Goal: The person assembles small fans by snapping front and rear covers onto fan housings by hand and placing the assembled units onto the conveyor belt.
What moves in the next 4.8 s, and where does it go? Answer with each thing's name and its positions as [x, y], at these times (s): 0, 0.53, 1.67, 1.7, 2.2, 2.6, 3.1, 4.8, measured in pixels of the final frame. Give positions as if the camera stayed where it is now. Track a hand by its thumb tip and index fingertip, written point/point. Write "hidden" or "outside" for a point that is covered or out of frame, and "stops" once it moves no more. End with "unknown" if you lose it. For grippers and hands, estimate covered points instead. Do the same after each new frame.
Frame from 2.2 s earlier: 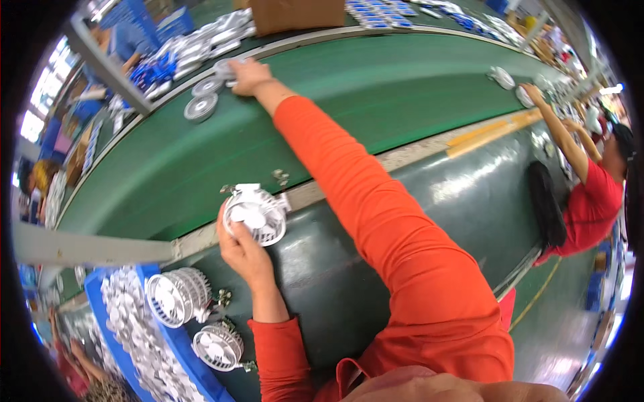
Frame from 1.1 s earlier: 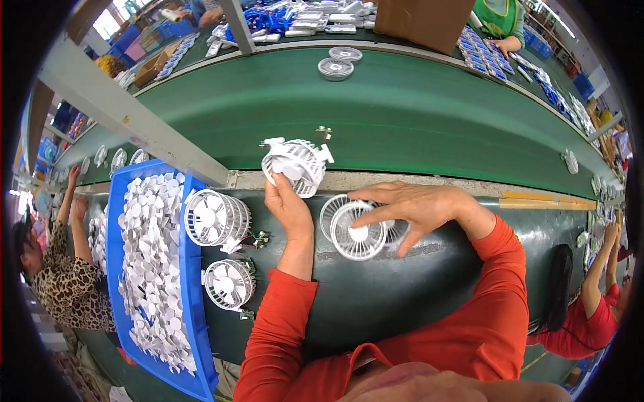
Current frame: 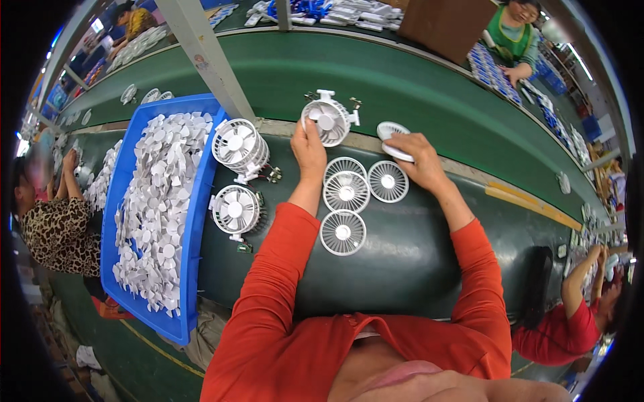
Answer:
white fan housing with circuit board: [324, 122] [369, 241] [497, 303] [498, 304] [456, 152] [557, 199] stops
white fan housing with circuit board: [335, 121] [349, 162] [335, 174] [335, 174] [335, 174] [343, 172] [379, 157] [524, 186]
round white fan grille: [344, 173] [344, 173] [344, 173] [344, 173] [344, 173] [344, 173] [344, 173] [344, 188]
round white fan grille: [397, 151] [423, 207] [466, 251] [468, 254] [458, 149] [558, 197] stops
round white fan grille: [392, 132] [405, 188] [414, 192] [414, 192] [414, 192] [406, 187] [410, 164] [526, 183]
left hand: [307, 120]/[313, 117] [322, 152]/[317, 144] [369, 162]/[359, 132] [375, 167]/[360, 133] [343, 142]/[336, 117] [326, 150]/[322, 140] [362, 154]/[361, 132] [218, 134]/[199, 123]
right hand: [398, 159]/[389, 142] [407, 191]/[407, 177] [384, 166]/[368, 128] [385, 159]/[365, 128] [428, 129]/[452, 118] [391, 198]/[396, 168] [393, 146]/[401, 131] [347, 208]/[344, 171]

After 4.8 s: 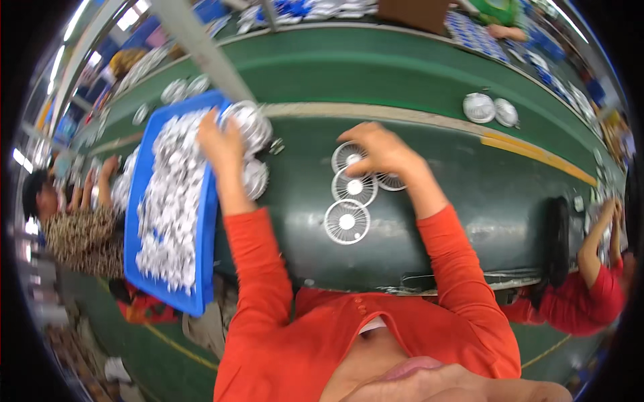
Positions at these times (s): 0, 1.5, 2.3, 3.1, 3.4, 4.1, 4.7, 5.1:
white fan housing with circuit board: [243, 123] [368, 113] [389, 110] [381, 101] [433, 81] [458, 67] stops
round white fan grille: [351, 159] [374, 112] [399, 109] [388, 100] [435, 78] [458, 65] stops
round white fan grille: [390, 177] [390, 177] [390, 177] [390, 177] [390, 177] [405, 160] [424, 149] [431, 156]
left hand: [230, 118]/[213, 111] [328, 96]/[352, 95] [384, 125]/[371, 96] [332, 107]/[342, 88] [350, 123]/[353, 118] [368, 132]/[368, 126] [368, 133]/[370, 129] [370, 134]/[371, 130]
right hand: [351, 170]/[344, 137] [347, 136]/[360, 116] [392, 98]/[358, 113] [353, 123]/[361, 92] [416, 109]/[434, 87] [395, 187]/[398, 150] [430, 161]/[417, 149] [427, 162]/[428, 157]

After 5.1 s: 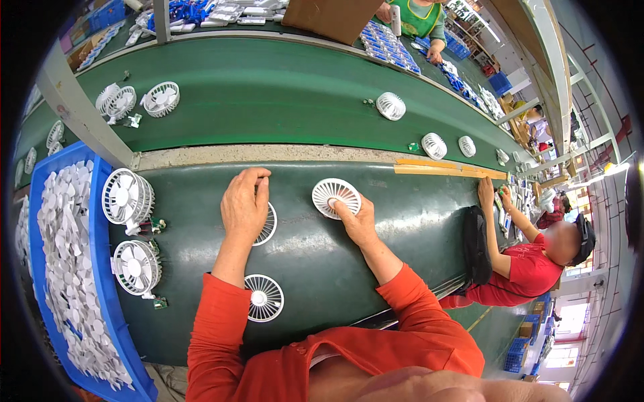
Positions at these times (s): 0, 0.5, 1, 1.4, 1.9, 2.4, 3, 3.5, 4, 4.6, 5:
white fan housing with circuit board: [161, 98] [161, 98] [161, 98] [180, 101] [239, 106] [279, 167] [316, 160] [288, 146] [371, 111] stops
white fan housing with circuit board: [121, 103] [121, 103] [121, 103] [121, 103] [121, 103] [121, 103] [121, 103] [121, 103] [221, 84] [243, 109] [272, 148]
round white fan grille: [265, 224] [265, 224] [265, 224] [265, 224] [265, 224] [265, 224] [265, 224] [265, 224] [262, 233] [297, 138] [281, 136]
round white fan grille: [336, 198] [331, 200] [330, 193] [316, 200] [335, 190] [273, 161] [313, 157] [296, 146] [376, 111] stops
left hand: [262, 181]/[263, 175] [260, 182]/[260, 178] [266, 173]/[266, 168] [186, 107]/[181, 118] [213, 97]/[206, 100] [211, 129]/[246, 124] [242, 146]/[239, 121] [286, 145]/[267, 113] [237, 88]/[254, 76] [218, 115]/[209, 102] [240, 119]/[252, 115]
right hand: [331, 203]/[331, 194] [329, 199]/[329, 189] [321, 194]/[326, 168] [301, 208]/[306, 178] [304, 204]/[313, 170] [242, 187]/[245, 137] [267, 170]/[261, 123] [292, 124]/[277, 114] [270, 263]/[241, 224] [279, 139]/[277, 126] [281, 131]/[281, 104]

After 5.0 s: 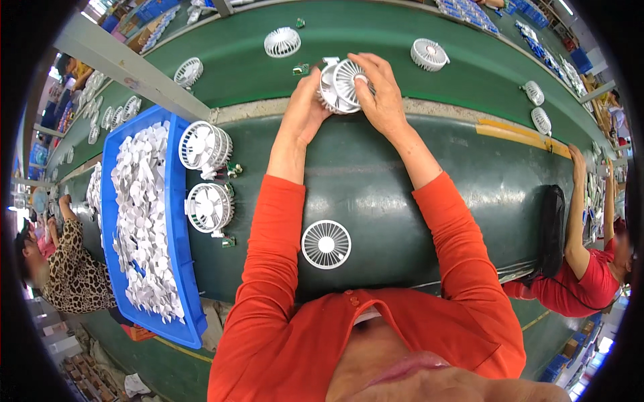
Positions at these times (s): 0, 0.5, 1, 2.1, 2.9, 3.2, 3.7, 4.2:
white fan housing with circuit board: [339, 88] [333, 88] [351, 79] [423, 66] [506, 86] stops
white fan housing with circuit board: [282, 42] [282, 42] [282, 42] [358, 34] [313, 59] [341, 91] [352, 94] [396, 89]
round white fan grille: [326, 244] [326, 244] [326, 244] [326, 244] [318, 241] [369, 91] [353, 95] [399, 90]
round white fan grille: [352, 81] [344, 87] [370, 81] [425, 65] [509, 84] stops
left hand: [315, 71]/[327, 67] [303, 68]/[321, 61] [341, 79]/[324, 60] [363, 56]/[352, 31] [276, 50]/[289, 43] [277, 69]/[304, 66] [294, 73]/[318, 74] [316, 77]/[304, 66]
right hand: [357, 81]/[354, 55] [329, 108]/[338, 63] [358, 70]/[324, 69] [406, 64]/[423, 53] [310, 244]/[294, 226] [339, 104]/[345, 90] [318, 128]/[325, 90] [335, 100]/[328, 70]

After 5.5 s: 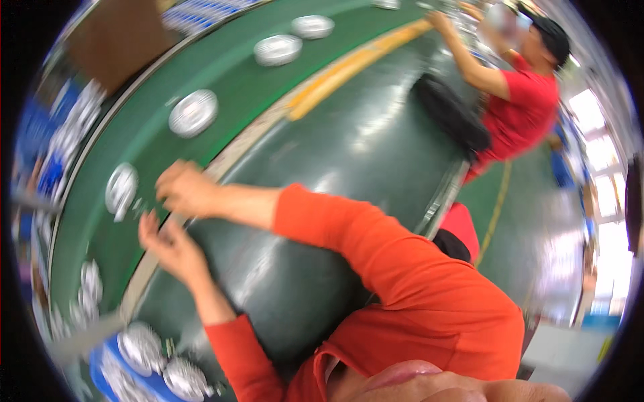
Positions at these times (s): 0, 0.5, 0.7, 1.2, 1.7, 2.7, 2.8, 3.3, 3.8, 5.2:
white fan housing with circuit board: [121, 189] [121, 189] [128, 174] [115, 198] [88, 235] [83, 257] [83, 254] [96, 304] outside outside
white fan housing with circuit board: hidden [89, 288] [89, 288] [89, 288] [89, 288] [91, 281] [92, 278] [113, 328] outside [179, 391]
white fan housing with circuit board: hidden [84, 309] [84, 309] [84, 309] [84, 309] [84, 309] [84, 309] [84, 309] [84, 309] [86, 271]
left hand: [168, 222]/[143, 214] [183, 209]/[176, 201] [189, 211]/[193, 207] [208, 239]/[213, 238] [230, 263]/[237, 259] [231, 262]/[237, 258] [234, 262]/[240, 258] [231, 258]/[235, 255] [239, 244]/[230, 236] [232, 266]/[219, 257]
right hand: [168, 205]/[163, 200] [174, 180]/[161, 163] [147, 171]/[138, 137] [125, 208]/[120, 180] [106, 237]/[89, 214] [111, 255]/[81, 239] [110, 250]/[82, 233] [129, 289]/[96, 260] [200, 377]/[157, 383] [99, 282]/[81, 272]

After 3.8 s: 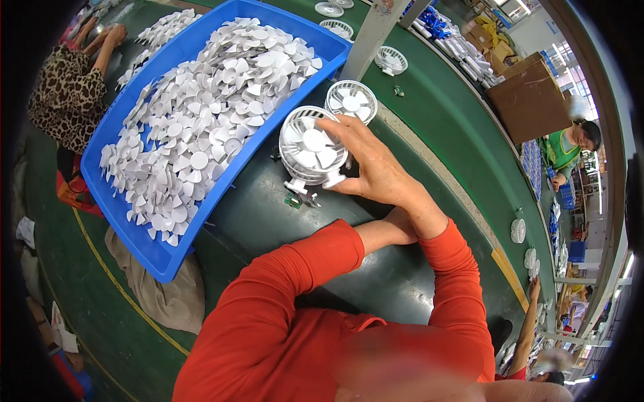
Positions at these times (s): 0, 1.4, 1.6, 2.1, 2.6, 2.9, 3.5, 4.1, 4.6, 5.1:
white fan housing with circuit board: [390, 60] [374, 52] [396, 65] [362, 90] stops
left hand: [432, 229]/[432, 220] [425, 227]/[434, 217] [419, 228]/[423, 230] [423, 223]/[425, 228] [422, 222]/[424, 225] [417, 217]/[419, 222] [505, 375]/[517, 367] [503, 382]/[508, 371] [501, 378]/[505, 369] [508, 371]/[511, 364]
right hand: [329, 188]/[321, 124] [352, 60]/[361, 40] [387, 82]/[397, 58] [371, 127]/[375, 84] [433, 165]/[440, 158] [422, 159]/[434, 155] [429, 152]/[439, 153] stops

